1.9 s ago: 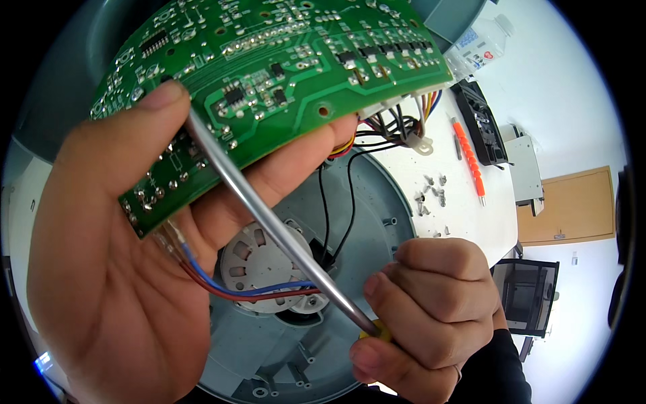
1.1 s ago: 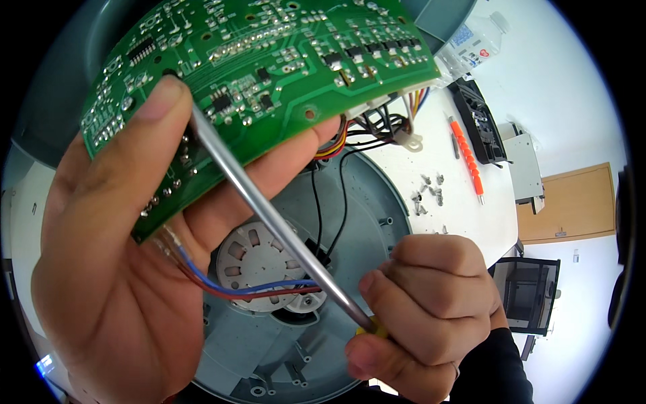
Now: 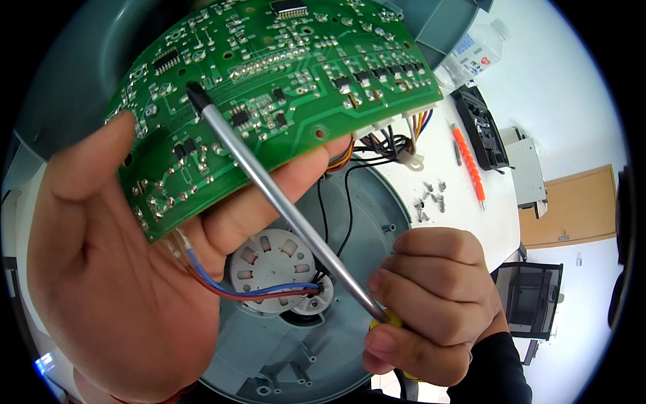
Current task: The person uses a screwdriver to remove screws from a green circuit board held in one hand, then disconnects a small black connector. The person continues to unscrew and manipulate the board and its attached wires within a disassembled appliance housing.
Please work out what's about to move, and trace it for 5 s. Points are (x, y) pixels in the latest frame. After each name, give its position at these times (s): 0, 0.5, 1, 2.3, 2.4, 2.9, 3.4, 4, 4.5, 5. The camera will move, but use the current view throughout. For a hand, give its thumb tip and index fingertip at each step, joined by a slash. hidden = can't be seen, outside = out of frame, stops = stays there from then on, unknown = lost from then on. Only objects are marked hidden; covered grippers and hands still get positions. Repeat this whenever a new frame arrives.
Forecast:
green circuit board with wires: (268, 91) (270, 95) (271, 99) (274, 98) (276, 101) (270, 111) (268, 115) (266, 125) stops
yellow and black screwdriver: (385, 320) (403, 320) (401, 333) (445, 317) (454, 308) (496, 223) (492, 207) (490, 192) (475, 166) (465, 159)
left hand: (111, 108)/(227, 85) (110, 114)/(226, 89) (120, 120)/(224, 110) (118, 122)/(205, 102) (119, 123)/(211, 103) (112, 123)/(191, 101) (149, 95)/(213, 104) (147, 108)/(221, 115) (150, 102)/(226, 115) (143, 116)/(226, 122)
right hand: (354, 357)/(383, 334) (363, 378)/(404, 342) (365, 389)/(397, 349) (443, 392)/(459, 321) (457, 386)/(466, 312) (558, 223)/(500, 200) (549, 196)/(492, 186) (543, 170)/(488, 170) (508, 133)/(460, 128) (492, 123)/(449, 117)

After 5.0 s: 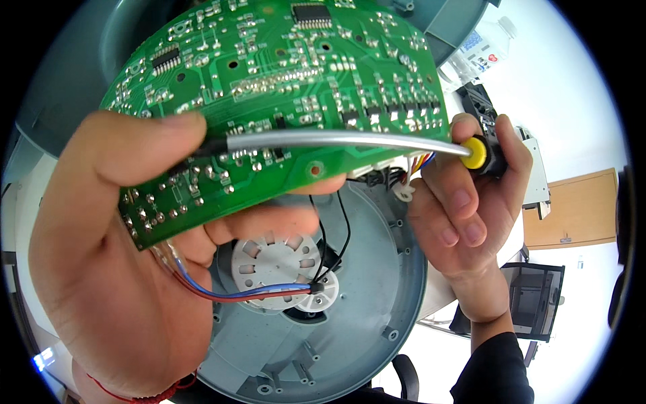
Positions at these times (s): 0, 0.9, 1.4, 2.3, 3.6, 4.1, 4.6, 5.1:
green circuit board with wires: (274, 109) (272, 118) (278, 104) (285, 83) (329, 64) (313, 71) (313, 75) (312, 81)
yellow and black screwdriver: (473, 153) (470, 148) (485, 163) (384, 350) (349, 341) (363, 344) (370, 351) (389, 345)
left hand: (146, 99)/(231, 109) (151, 100)/(246, 117) (114, 162)/(176, 103) (99, 113)/(254, 86) (93, 204)/(224, 23) (233, 171)/(245, 97) (130, 110)/(232, 82) (81, 152)/(211, 80)
right hand: (500, 118)/(458, 109) (496, 113)/(457, 109) (527, 132)/(478, 125) (348, 363)/(365, 369) (339, 333)/(330, 334) (332, 321)/(331, 350) (334, 321)/(344, 356) (353, 318)/(360, 348)

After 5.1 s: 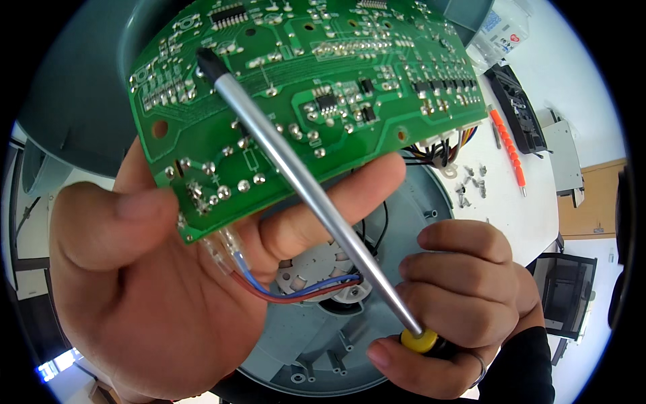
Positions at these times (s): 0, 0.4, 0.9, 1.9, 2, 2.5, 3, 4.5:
green circuit board with wires: (333, 77) (327, 71) (323, 74) (339, 71) (339, 72) (348, 73) (346, 80) (347, 68)
yellow and black screwdriver: (419, 337) (417, 339) (411, 341) (378, 330) (378, 330) (388, 317) (395, 310) (421, 303)
left hand: (112, 167)/(234, 84) (124, 175)/(213, 88) (99, 161)/(193, 93) (119, 120)/(238, 65) (113, 123)/(234, 71) (138, 110)/(247, 67) (120, 122)/(230, 72) (118, 103)/(250, 72)
right hand: (387, 309)/(390, 340) (369, 309)/(382, 346) (369, 313)/(361, 361) (370, 304)/(352, 338) (366, 301)/(351, 339) (368, 293)/(360, 328) (372, 279)/(362, 320) (374, 317)/(383, 329)

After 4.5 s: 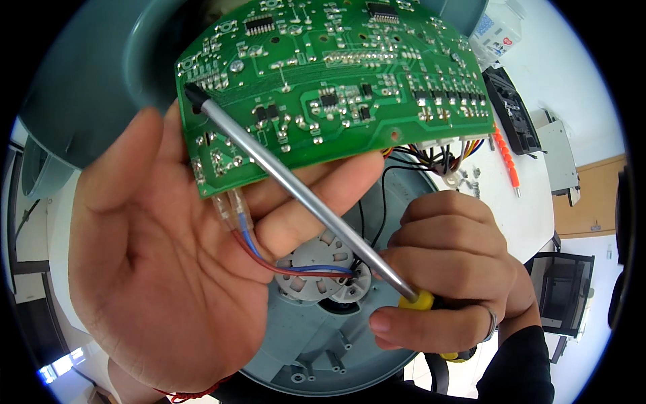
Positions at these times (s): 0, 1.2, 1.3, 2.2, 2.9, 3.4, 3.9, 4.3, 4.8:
green circuit board with wires: (343, 80) (326, 66) (330, 69) (333, 76) (333, 95) (332, 100) (331, 74) (336, 67) (338, 78)
yellow and black screwdriver: (416, 301) (385, 308) (386, 307) (390, 286) (403, 266) (405, 257) (395, 291) (388, 299) (389, 275)
left hand: (127, 111)/(251, 82) (183, 118)/(247, 81) (142, 109)/(244, 77) (150, 106)/(254, 87) (141, 149)/(236, 88) (161, 131)/(229, 97) (217, 58)/(253, 72) (180, 84)/(257, 75) (193, 110)/(242, 95)
right hand: (371, 315)/(380, 325) (366, 284)/(356, 316) (368, 285)/(359, 316) (369, 282)/(368, 299) (383, 274)/(373, 286) (385, 264)/(376, 279) (370, 291)/(362, 310) (363, 299)/(356, 313) (362, 287)/(358, 293)

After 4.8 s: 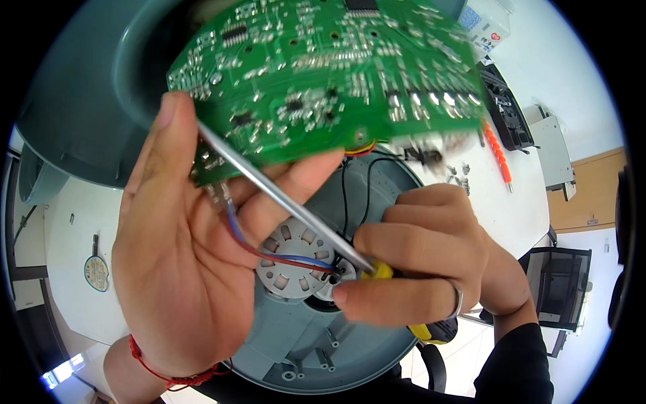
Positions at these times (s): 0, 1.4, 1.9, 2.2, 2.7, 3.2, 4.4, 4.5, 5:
green circuit board with wires: (320, 80) (318, 63) (321, 59) (330, 57) (338, 64) (347, 79) (327, 91) (329, 96) (283, 95)
yellow and black screwdriver: (376, 272) (395, 293) (405, 317) (407, 316) (429, 293) (437, 294) (419, 298) (424, 297) (381, 284)
left hand: (181, 115)/(230, 99) (157, 117)/(221, 92) (192, 123)/(247, 70) (183, 124)/(252, 57) (232, 110)/(264, 64) (278, 121)/(282, 77) (247, 135)/(253, 92) (224, 145)/(236, 96) (192, 131)/(193, 92)
right hand: (351, 284)/(345, 289) (358, 310)/(363, 309) (382, 291)/(381, 336) (391, 287)/(383, 332) (416, 286)/(405, 296) (426, 321)/(411, 292) (427, 331)/(415, 296) (426, 329)/(415, 296) (384, 276)/(409, 273)

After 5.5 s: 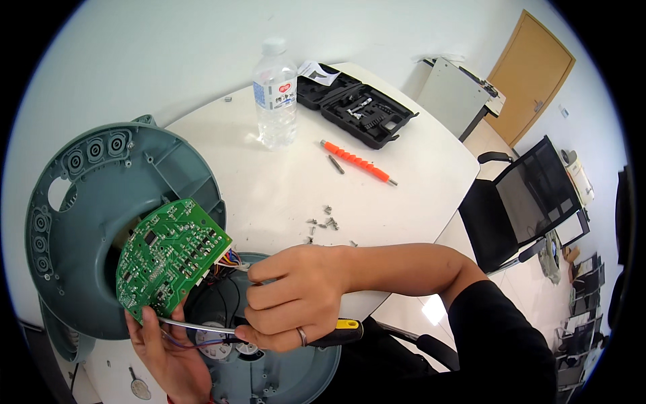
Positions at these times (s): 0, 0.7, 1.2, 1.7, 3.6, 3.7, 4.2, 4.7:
green circuit board with wires: (169, 261) (182, 258) (176, 265) (183, 260) (179, 257) (182, 258) (185, 261) (183, 273)
yellow and black screwdriver: (245, 332) (263, 332) (260, 336) (374, 176) (278, 171) stops
left hand: (141, 310)/(139, 282) (161, 309)/(147, 277) (166, 310)/(152, 277) (161, 308)/(149, 276) (167, 306)/(150, 274) (175, 308)/(157, 274) (169, 310)/(154, 269) (152, 315)/(157, 273)
right hand: (248, 323)/(265, 322) (274, 331)/(269, 319) (276, 333)/(280, 323) (376, 172)/(384, 165) (342, 107)/(345, 101) (346, 105)/(351, 98) (354, 100)/(356, 99) (384, 82)/(380, 85)

